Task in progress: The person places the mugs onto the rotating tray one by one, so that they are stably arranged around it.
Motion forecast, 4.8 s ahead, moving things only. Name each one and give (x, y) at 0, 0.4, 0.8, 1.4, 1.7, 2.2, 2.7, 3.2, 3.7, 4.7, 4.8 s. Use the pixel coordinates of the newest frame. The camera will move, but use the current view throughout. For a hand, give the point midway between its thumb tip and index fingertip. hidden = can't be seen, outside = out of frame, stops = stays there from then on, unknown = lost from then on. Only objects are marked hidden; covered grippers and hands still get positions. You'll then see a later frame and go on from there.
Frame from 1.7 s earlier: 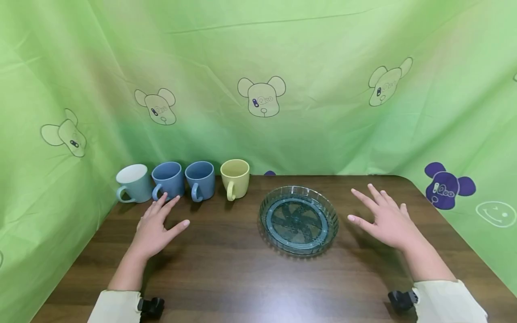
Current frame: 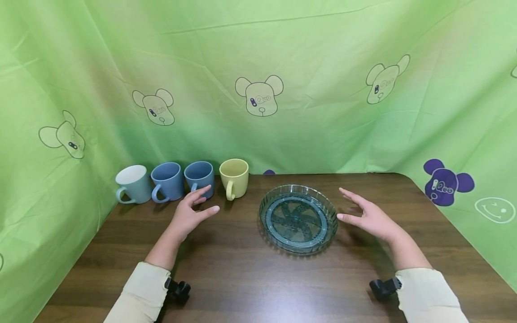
yellow mug: (234, 178) (234, 178) (234, 178) (234, 178) (234, 178) (234, 178) (233, 178) (235, 180) (244, 181) (253, 177) (254, 177)
left hand: (228, 197) (233, 195) (237, 195) (244, 193) (246, 192) (246, 193) (237, 191) (234, 190) (239, 190) (246, 185) (247, 185)
right hand: (352, 201) (351, 205) (349, 206) (347, 209) stops

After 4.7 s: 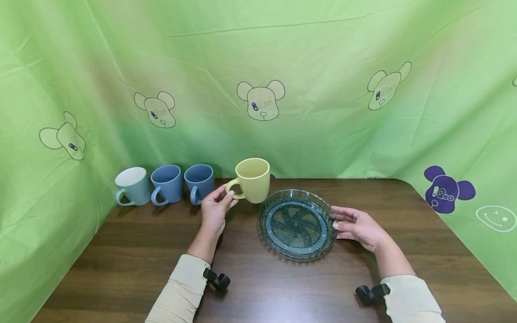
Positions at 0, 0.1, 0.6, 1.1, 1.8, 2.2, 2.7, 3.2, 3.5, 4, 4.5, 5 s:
yellow mug: (253, 180) (254, 180) (262, 180) (267, 179) (278, 182) (283, 185) (290, 189) (290, 190) (288, 191) (289, 192) (290, 193) (296, 193)
left hand: (246, 189) (247, 188) (253, 189) (260, 187) (269, 187) (273, 188) (279, 190) (281, 190) (279, 191) (279, 193) (277, 194) (274, 196)

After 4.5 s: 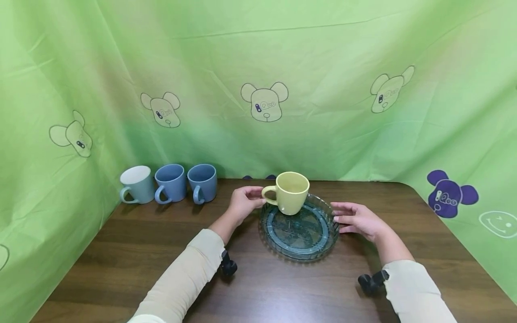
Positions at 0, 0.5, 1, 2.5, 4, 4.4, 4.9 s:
left hand: (279, 195) (276, 197) (271, 196) (249, 199) (210, 198) stops
right hand: (346, 212) (342, 208) (344, 211) (348, 219) (349, 225) stops

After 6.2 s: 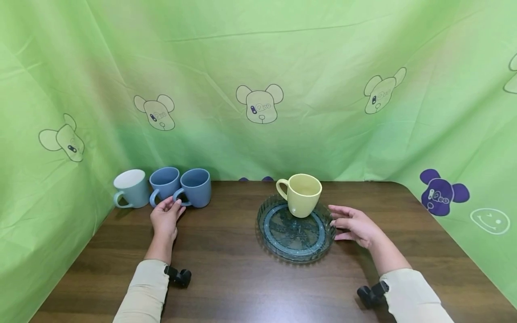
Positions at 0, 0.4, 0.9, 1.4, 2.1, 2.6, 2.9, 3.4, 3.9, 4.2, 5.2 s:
blue mug: (195, 188) (199, 187) (206, 188) (211, 188) (220, 188) (225, 188) (229, 187) (235, 187) (244, 189) (249, 189) (268, 193)
left hand: (193, 198) (195, 198) (200, 197) (205, 197) (211, 196) (216, 195) (220, 194) (226, 194) (234, 194) (239, 195) (257, 200)

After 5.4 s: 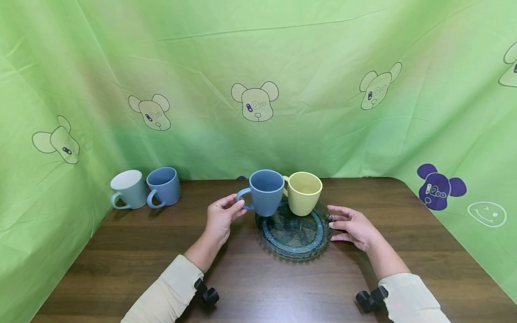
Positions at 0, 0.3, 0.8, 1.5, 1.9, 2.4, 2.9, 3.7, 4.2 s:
blue mug: (266, 192) (269, 192) (272, 196) (274, 197) (274, 198) (278, 194) stops
left hand: (256, 199) (261, 202) (269, 208) (270, 211) (266, 210) (257, 212) (249, 211) (235, 207) (225, 208)

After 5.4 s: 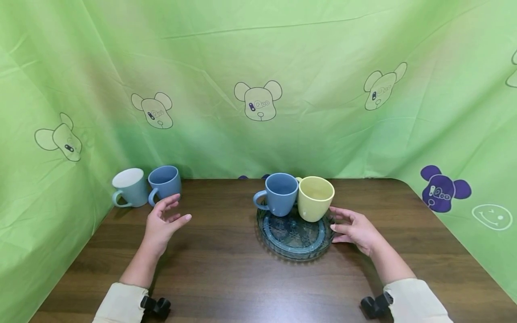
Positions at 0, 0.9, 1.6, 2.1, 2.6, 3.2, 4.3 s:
left hand: (198, 206) (175, 204) (169, 201) (167, 199) (171, 199) (169, 201) (173, 206)

